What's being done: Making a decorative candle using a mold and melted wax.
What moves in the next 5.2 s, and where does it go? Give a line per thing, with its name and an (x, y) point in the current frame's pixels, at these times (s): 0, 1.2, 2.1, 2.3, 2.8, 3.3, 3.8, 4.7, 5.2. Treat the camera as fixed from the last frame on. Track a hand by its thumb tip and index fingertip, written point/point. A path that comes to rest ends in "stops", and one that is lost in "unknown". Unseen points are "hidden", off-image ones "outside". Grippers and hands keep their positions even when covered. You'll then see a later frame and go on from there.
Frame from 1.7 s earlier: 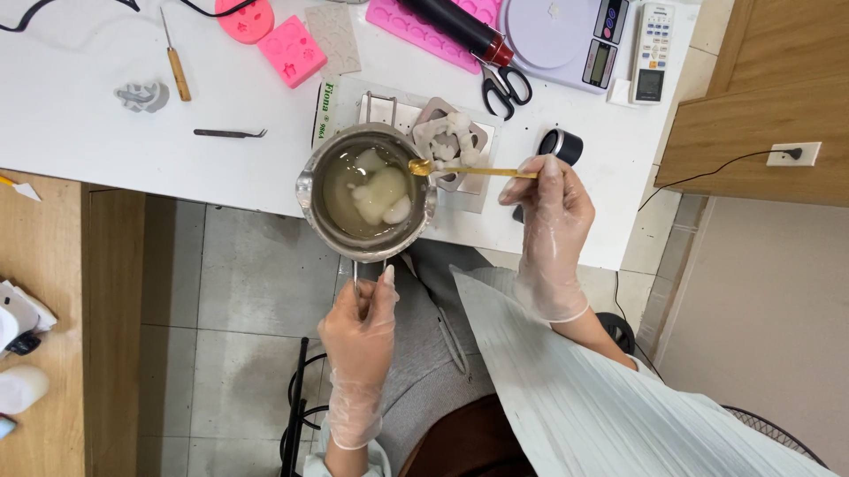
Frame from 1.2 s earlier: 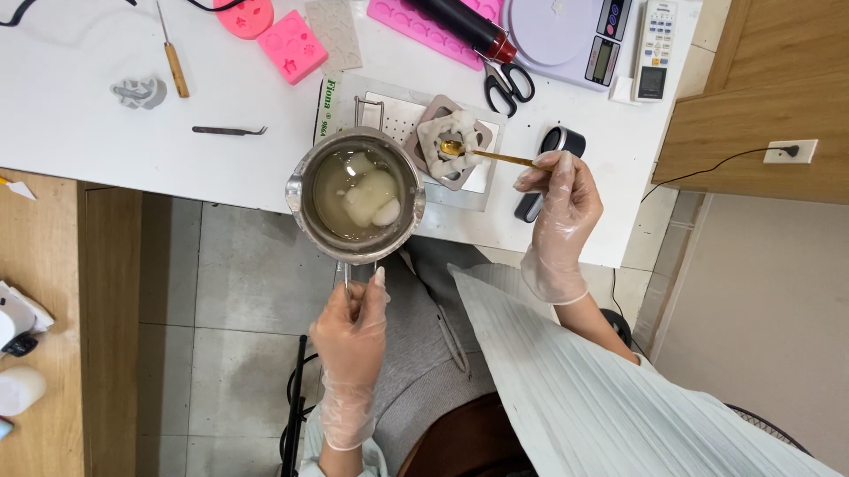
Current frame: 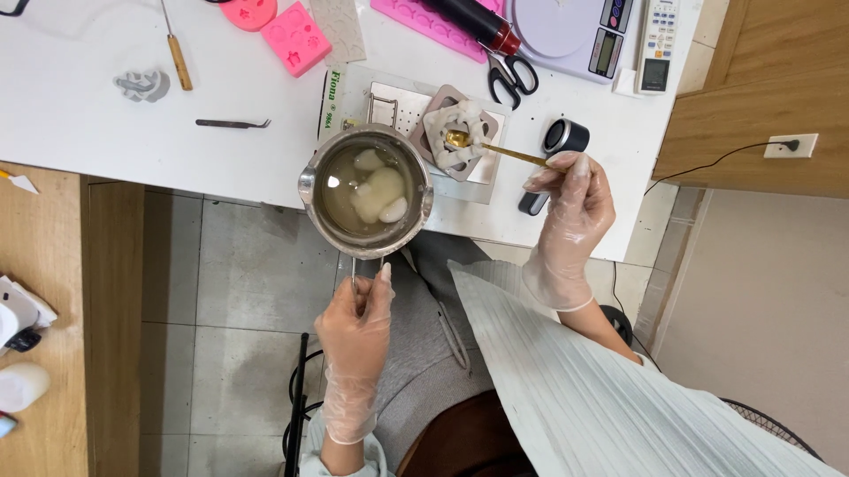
steel melting pot: (366, 191) (384, 191) (387, 192) (379, 193) (379, 192) (382, 191) (386, 193) (380, 201) (360, 212)
long gold spoon: (509, 152) (462, 183) (470, 183) (504, 159) (515, 148) (514, 151) (513, 157) (499, 165) (425, 217)
right hand: (585, 164)/(558, 164) (526, 177)/(503, 184) (539, 170)/(513, 180) (579, 150)/(552, 159) (584, 136)/(559, 147) (570, 147)/(551, 160) (559, 163)/(545, 172) (527, 178)/(527, 185) (485, 230)/(465, 225)

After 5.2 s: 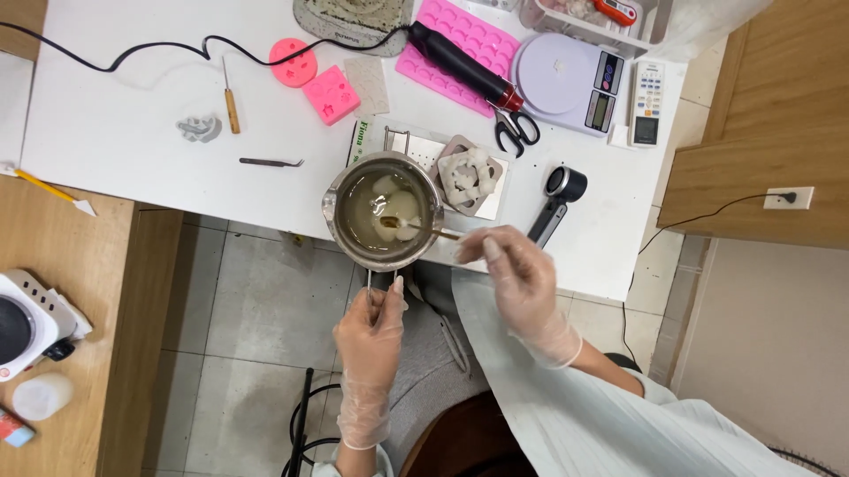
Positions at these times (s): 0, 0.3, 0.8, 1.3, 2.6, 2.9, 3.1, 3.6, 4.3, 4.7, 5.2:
steel melting pot: (383, 211) (359, 226) (4, 423) outside (56, 354) stops
long gold spoon: (435, 232) (399, 246) (221, 256) (79, 275) hidden hidden hidden hidden hidden hidden hidden
small white wax piece: hidden hidden hidden hidden (608, 38) (608, 38) (608, 38) (586, 17) (586, 6) (609, 9) (688, 124)
left hand: (397, 286)/(394, 309) (389, 286)/(387, 309) (245, 300)/(269, 311) (126, 296)/(146, 307) unknown
right hand: (491, 245)/(472, 240) (430, 275)/(419, 247) (439, 269)/(429, 221) (454, 253)/(447, 215) (662, 121)/(664, 103) (605, 64)/(611, 40) (576, 50)/(591, 25) (560, 34)/(572, 21) (567, 15)/(575, 13) (588, 23)/(592, 18) (616, 138)/(619, 137)

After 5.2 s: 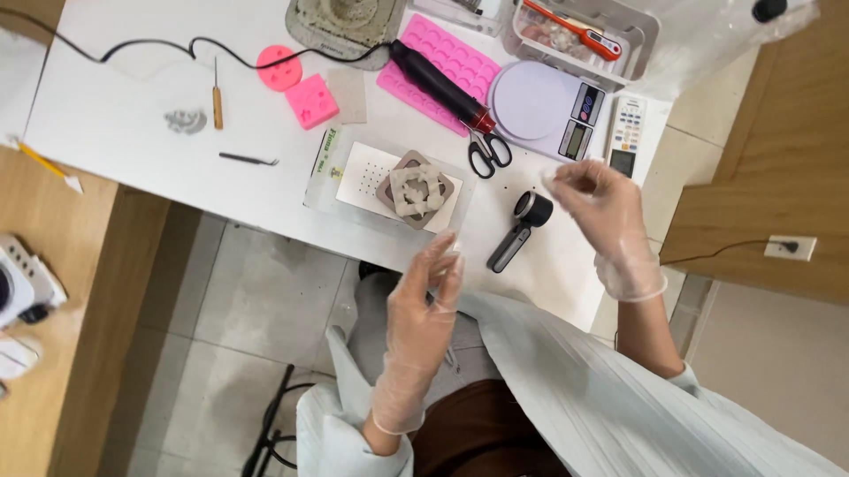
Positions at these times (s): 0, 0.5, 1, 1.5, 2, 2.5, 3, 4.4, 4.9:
small white wax piece: (548, 179) (351, 300) (251, 285) (234, 280) (283, 282) (336, 239) (339, 230) (364, 238) (347, 225)
left hand: (457, 266)/(447, 235) (375, 308)/(388, 289) (300, 293)/(320, 290) (281, 285)/(298, 272) (311, 282)/(319, 263) (298, 277)/(301, 257) (295, 279)/(297, 259) stops
right hand: (551, 181)/(558, 180) (380, 318)/(385, 303) (267, 313)/(288, 278) (261, 300)/(270, 275) (304, 295)/(312, 272) (359, 248)/(368, 230) (363, 241)/(364, 218) (382, 243)/(385, 231) (359, 233)/(368, 229)

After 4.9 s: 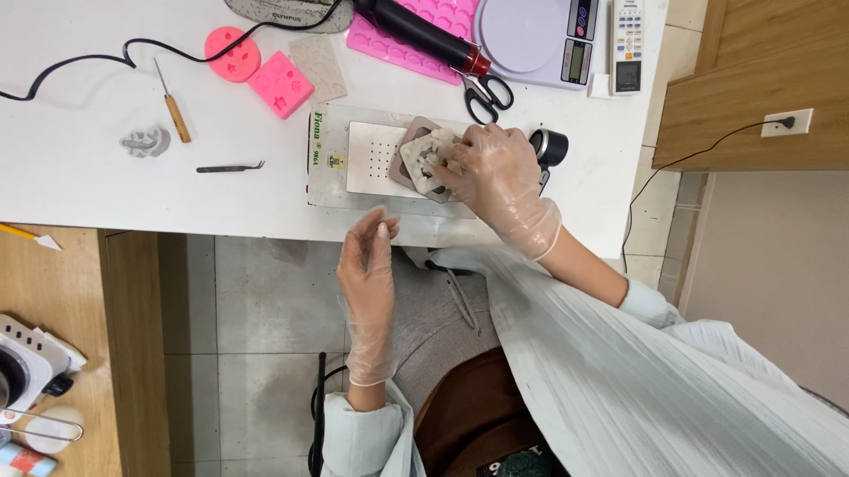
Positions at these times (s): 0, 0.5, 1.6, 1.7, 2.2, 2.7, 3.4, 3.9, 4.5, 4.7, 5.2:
small white wax piece: (432, 160) (434, 158) (437, 155) (437, 155) (438, 156) (442, 160) (452, 159) (435, 168) (429, 163) stops
left hand: (382, 231)/(382, 212) (382, 231)/(383, 212) (378, 228)/(380, 210) (378, 228)/(380, 209) (379, 228)/(380, 209) (400, 215)/(362, 173) (428, 209)/(393, 146) (432, 206)/(395, 146) (427, 206)/(393, 146) stops
right hand: (440, 168)/(449, 161) (439, 165)/(451, 154) (438, 168)/(455, 151) (438, 168)/(455, 152) (439, 166)/(456, 153) (488, 165)/(490, 148) (449, 169)/(460, 142) (437, 177)/(447, 160) (437, 173)/(443, 164) (437, 172)/(440, 161) (438, 170)/(451, 165)

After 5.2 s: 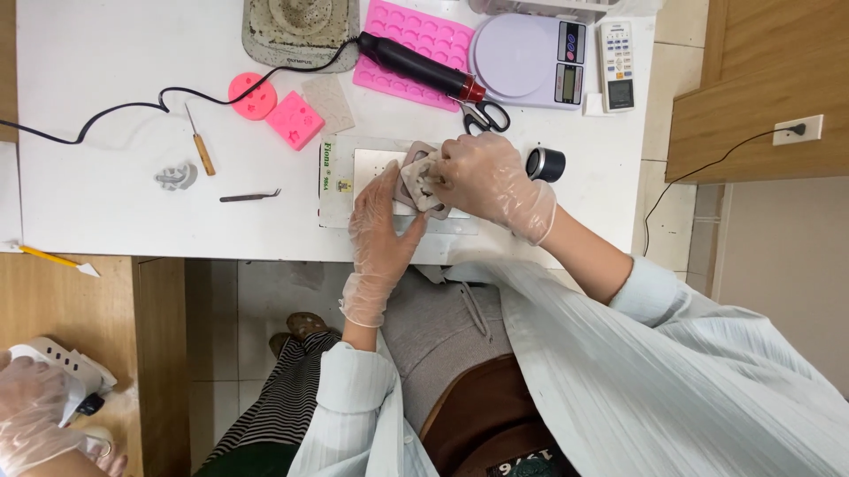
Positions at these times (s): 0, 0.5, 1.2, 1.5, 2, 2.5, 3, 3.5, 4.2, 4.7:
small white wax piece: (431, 174) (428, 175) (452, 170) (463, 243) (460, 251) (459, 248) (456, 239) (481, 168) (519, 166) (528, 183)
left hand: (424, 218)/(394, 163) (423, 219)/(390, 164) (420, 226)/(380, 178) (436, 235)/(447, 222) (451, 244)/(459, 224) (457, 246)/(447, 221) (451, 240)/(432, 213) (408, 236)/(405, 215) (429, 216)/(392, 133) (427, 202)/(395, 126)
right hand: (439, 183)/(451, 179) (430, 187)/(445, 179) (457, 178)/(462, 168) (473, 243)/(481, 234) (471, 261)/(470, 236) (470, 259)/(466, 232) (461, 252)/(464, 228) (485, 184)/(495, 160) (516, 181)/(529, 158) (523, 197)/(536, 177)

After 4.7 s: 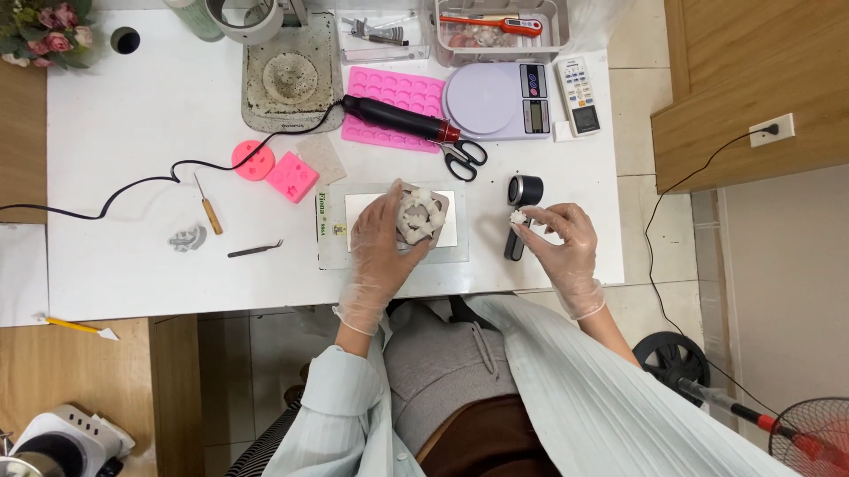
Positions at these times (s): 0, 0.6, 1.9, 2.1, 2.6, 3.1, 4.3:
small white wax piece: (517, 217) (520, 174) (512, 94) (502, 92) stops
square white openwork wax candle: (419, 216) (437, 210) (455, 191) (449, 191) (440, 196) (442, 199) (430, 177)
gray square silicone mold: (419, 219) (442, 209) (465, 185) (459, 186) (449, 197) stops
left hand: (431, 244)/(396, 182) (436, 241)/(396, 177) (437, 238)/(415, 179) (432, 235)/(412, 177) (434, 235)/(402, 167) (437, 233)/(410, 168) (380, 177)/(407, 168)
right hand: (515, 229)/(524, 211) (519, 184)/(525, 168) (510, 106)/(515, 86) (491, 131)/(488, 110) (453, 182)/(442, 165) (452, 179)/(440, 164) (432, 142)/(412, 154)

